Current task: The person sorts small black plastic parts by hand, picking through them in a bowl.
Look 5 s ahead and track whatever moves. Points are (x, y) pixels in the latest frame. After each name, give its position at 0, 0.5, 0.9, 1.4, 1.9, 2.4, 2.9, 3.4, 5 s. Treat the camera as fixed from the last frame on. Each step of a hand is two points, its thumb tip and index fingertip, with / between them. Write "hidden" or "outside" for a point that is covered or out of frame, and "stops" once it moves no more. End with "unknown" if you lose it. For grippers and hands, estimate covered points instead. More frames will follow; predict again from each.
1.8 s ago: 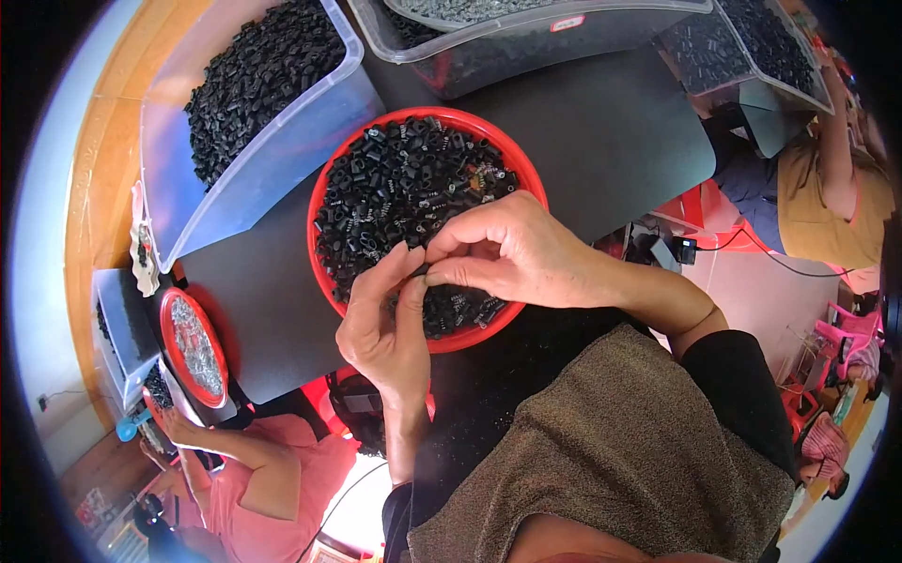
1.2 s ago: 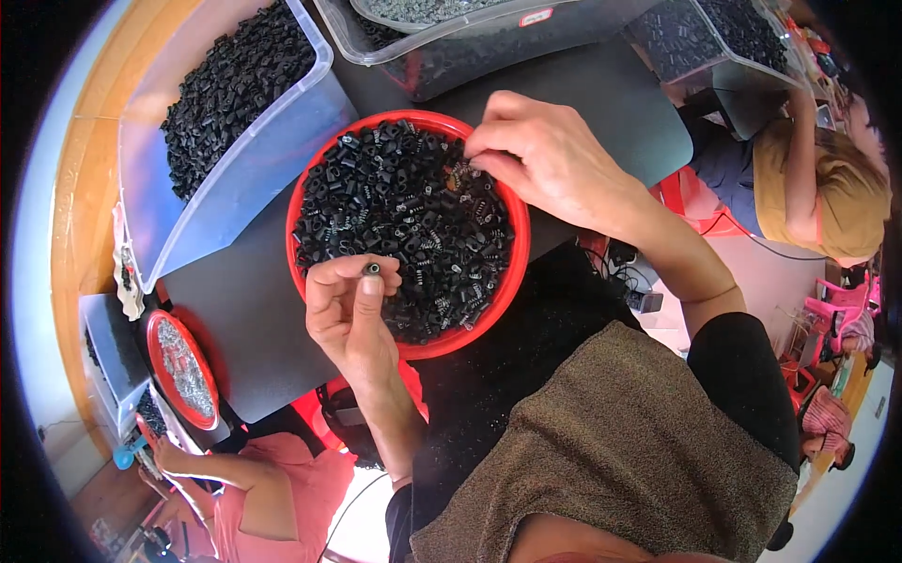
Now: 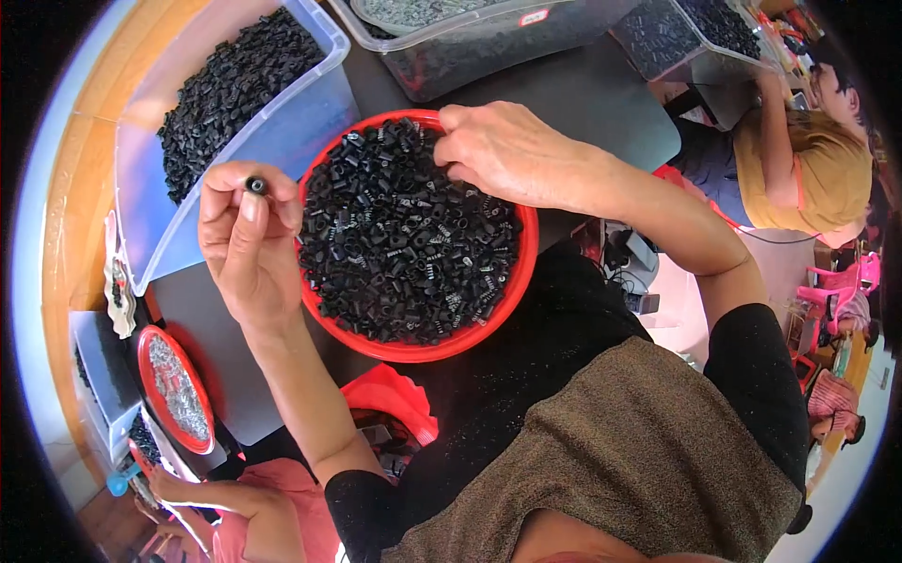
small black plastic sleeve: (255, 184) (245, 87) (239, 60) (231, 59) (245, 77) (250, 67) (247, 62) (250, 63) (258, 68)
small black plastic insert: hidden (423, 133) (217, 29) (226, 35) (233, 40) (239, 44) (249, 42) (255, 43) (265, 42)
left hand: (251, 200)/(254, 178) (214, 122)/(230, 83) (219, 74)/(234, 52) (211, 74)/(233, 61) (221, 74)/(241, 71) (234, 72)/(242, 65) (241, 67)/(239, 63) (246, 71)/(239, 64) (254, 75)/(247, 66)
right hand: (460, 166)/(461, 159) (427, 149)/(434, 134) (220, 39)/(225, 34) (245, 57)/(233, 43) (254, 55)/(224, 49) (267, 38)/(251, 33) (271, 43)/(274, 30) (275, 44)/(277, 36) (282, 47)/(299, 34)

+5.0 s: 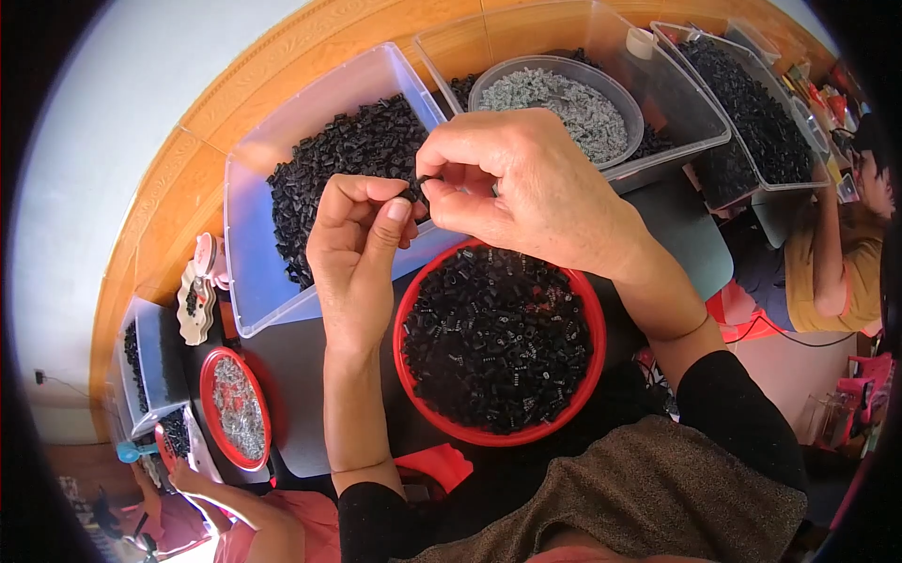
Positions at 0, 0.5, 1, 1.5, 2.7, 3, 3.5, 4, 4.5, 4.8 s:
small black plastic sleeve: (407, 196) (407, 196) (419, 201) (426, 204) (422, 196) (430, 214) (413, 196) (413, 193) (416, 201) (407, 208)
left hand: (403, 201)/(397, 190) (401, 202)/(394, 193) (408, 206)/(405, 202) (416, 212)/(413, 208) (412, 207)/(410, 200) (421, 217)/(412, 213) (410, 203)/(399, 178) (411, 204)/(407, 191) (411, 213)/(406, 193) (400, 217)/(397, 189)
right hand: (438, 193)/(451, 183) (434, 201)/(448, 192) (437, 199)/(440, 197) (443, 202)/(445, 208) (446, 203)/(446, 209) (439, 217)/(443, 216) (434, 190)/(431, 197) (430, 182)/(435, 193) (402, 162)/(435, 241) (384, 168)/(431, 247)

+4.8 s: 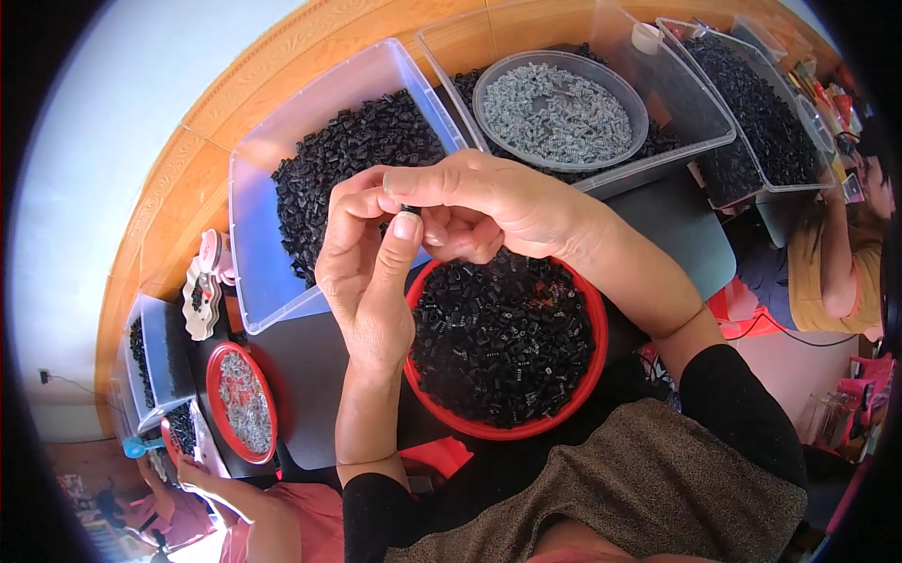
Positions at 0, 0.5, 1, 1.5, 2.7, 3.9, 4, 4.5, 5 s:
small black plastic sleeve: hidden hidden hidden hidden hidden (516, 290) (516, 291) (508, 311) (501, 329)
left hand: (403, 219)/(400, 191) (410, 218)/(406, 205) (414, 211)/(414, 199) (402, 211)/(402, 186) (281, 234)/(278, 183) (521, 297)/(514, 283) (507, 300)/(503, 290) (468, 322)/(467, 309) (496, 334)/(488, 309)
right hand: (387, 172)/(434, 248) (388, 177)/(475, 218) (392, 179)/(465, 220) (389, 181)/(460, 224) (480, 250)/(486, 242) (528, 278)/(512, 283) (525, 282)/(511, 286) (551, 279)/(538, 266) (538, 316)/(526, 298)

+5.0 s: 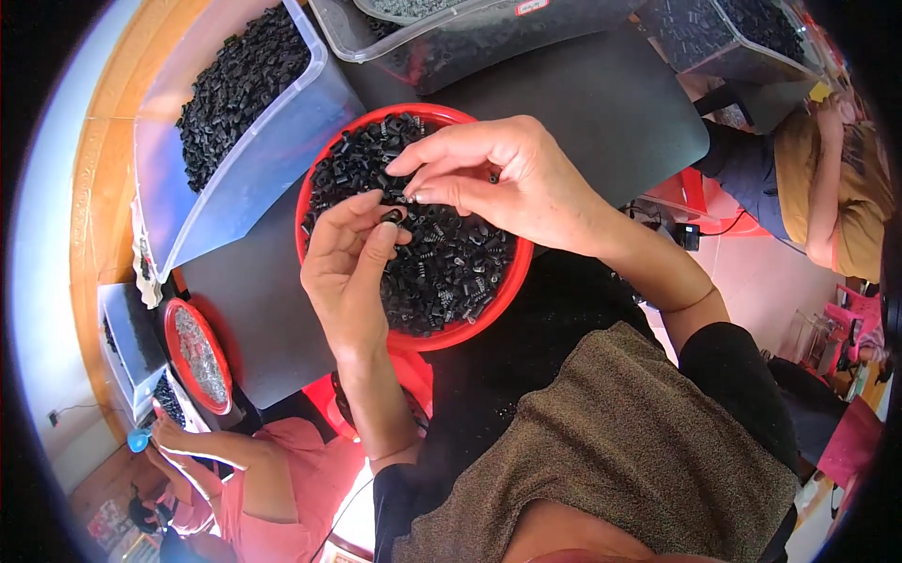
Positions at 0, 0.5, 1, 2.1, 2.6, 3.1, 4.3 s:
small black plastic sleeve: (393, 217) (379, 243) (342, 274) (355, 265) (348, 266) (369, 263) (408, 247)
left hand: (387, 224)/(374, 196) (374, 254)/(366, 241) (335, 282)/(326, 272) (338, 267)/(342, 254) (328, 270)/(335, 258) (349, 262)/(356, 251) (395, 248)/(401, 235)
right hand: (426, 194)/(407, 173) (390, 237)/(367, 219) (450, 218)/(437, 200) (449, 139)/(459, 134) (449, 167)/(459, 165) (445, 177)/(449, 160) (437, 243)/(391, 230)

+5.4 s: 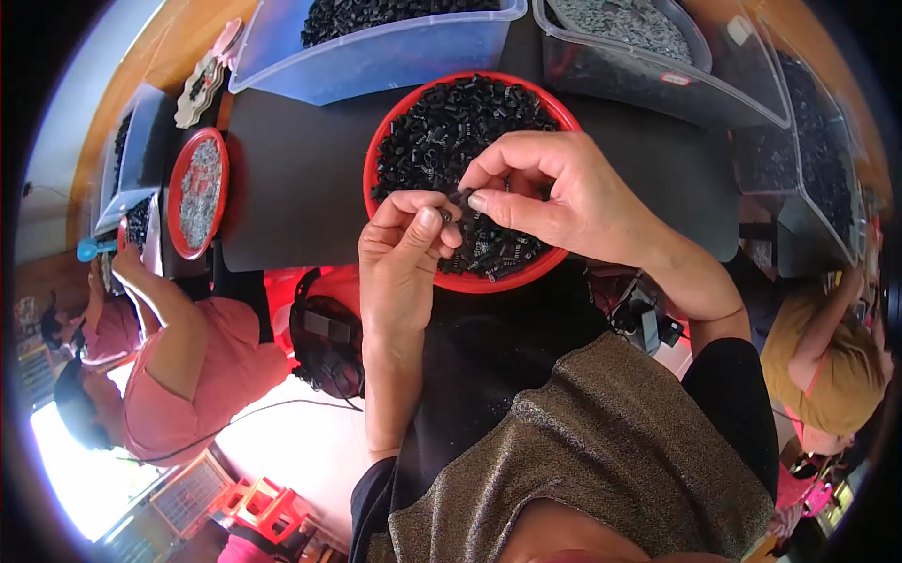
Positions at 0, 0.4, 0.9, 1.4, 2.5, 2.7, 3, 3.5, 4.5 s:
small black plastic sleeve: (445, 217) (426, 207) (429, 205) (453, 226) (465, 219) (458, 220) (453, 220) (470, 234) hidden
small black plastic insert: (464, 198) (436, 204) (434, 199) (460, 221) (472, 214) (464, 215) (459, 214) hidden hidden
left hand: (433, 209)/(441, 197) (416, 207)/(422, 195) (422, 208)/(422, 198) (445, 230)/(442, 220) (458, 225)/(458, 216) (451, 225)/(450, 217) (447, 226)/(444, 217) (462, 236)/(461, 230) (442, 200)/(437, 186)
right hand: (487, 206)/(480, 192) (445, 212)/(445, 210) (443, 210)/(445, 205) (467, 235)/(465, 225) (481, 225)/(480, 222) (473, 226)/(467, 224) (468, 223)/(460, 222) (478, 234)/(479, 237) (537, 105)/(549, 107)

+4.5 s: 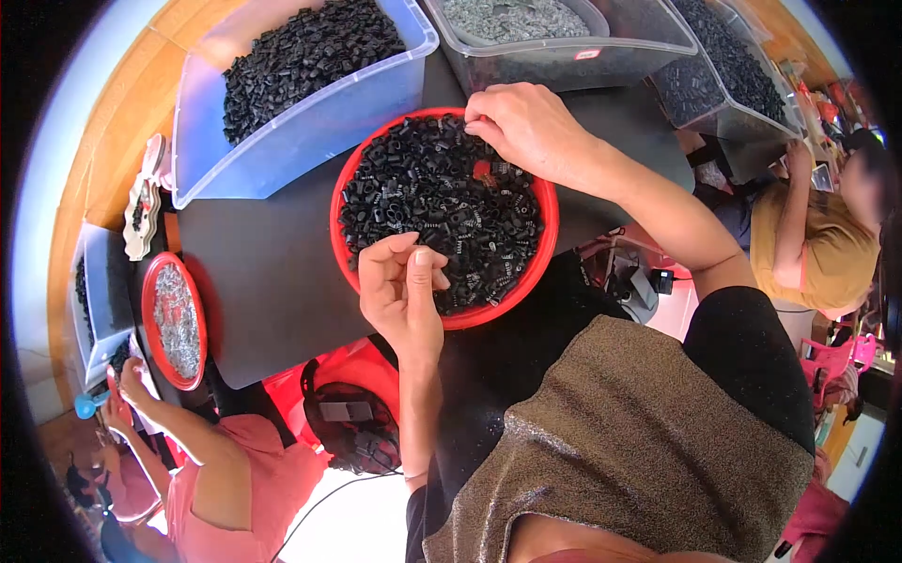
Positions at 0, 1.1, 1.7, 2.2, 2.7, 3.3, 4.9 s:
tiny metal spring: hidden hidden hidden (456, 198) (443, 208) (425, 222) hidden
left hand: (420, 249)/(409, 238) (428, 241)/(418, 220) (437, 241)/(424, 222) (438, 239)/(431, 216) (429, 234)/(419, 220) (430, 238)/(412, 216) (427, 248)/(419, 233)
right hand: (470, 128)/(480, 126) (521, 155)/(518, 150) (502, 167)/(513, 161) (471, 201)/(463, 195) (465, 241)/(446, 221) (450, 222)/(436, 209) (488, 173)/(476, 167)

